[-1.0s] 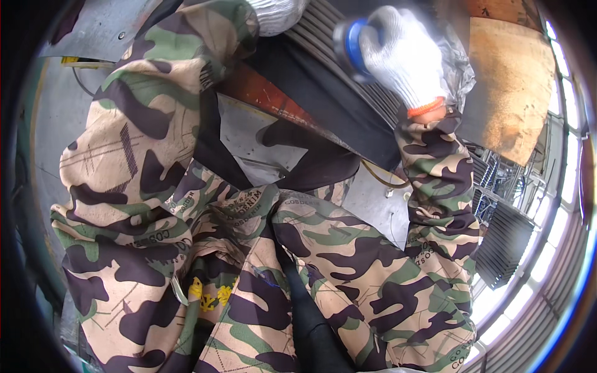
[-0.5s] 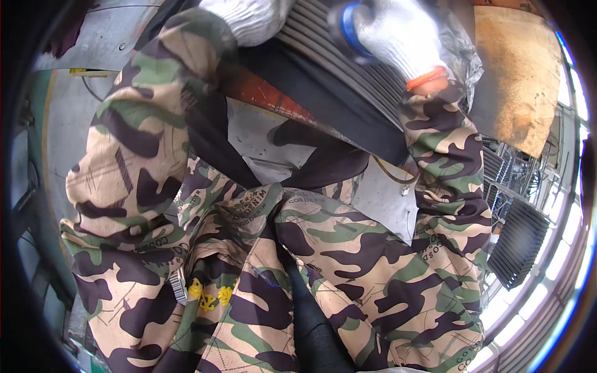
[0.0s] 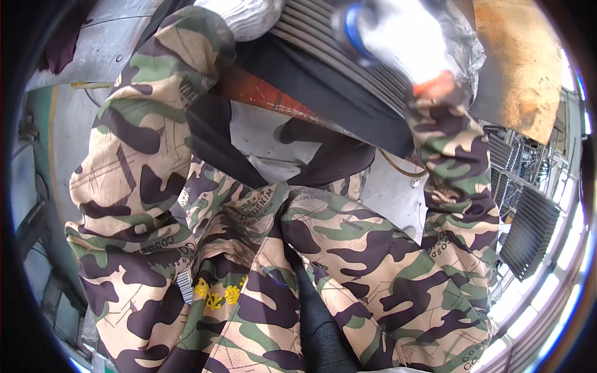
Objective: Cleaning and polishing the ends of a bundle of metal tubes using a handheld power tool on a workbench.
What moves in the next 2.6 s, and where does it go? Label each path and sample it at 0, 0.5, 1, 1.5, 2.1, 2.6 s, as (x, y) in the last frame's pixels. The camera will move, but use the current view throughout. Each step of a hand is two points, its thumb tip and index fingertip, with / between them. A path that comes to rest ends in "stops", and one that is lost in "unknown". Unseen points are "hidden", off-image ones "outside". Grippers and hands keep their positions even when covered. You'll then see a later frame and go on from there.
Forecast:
blue handheld power sander: (354, 33) (365, 29) (390, 46) (366, 30) (412, 35) (416, 22)
left hand: outside outside outside outside (258, 3)/outside (229, 12)/outside
right hand: (368, 8)/(378, 3) (382, 7)/(391, 6) (405, 32)/(414, 33) (383, 19)/(387, 15) (438, 11)/(442, 22) (330, 52)/(342, 18)

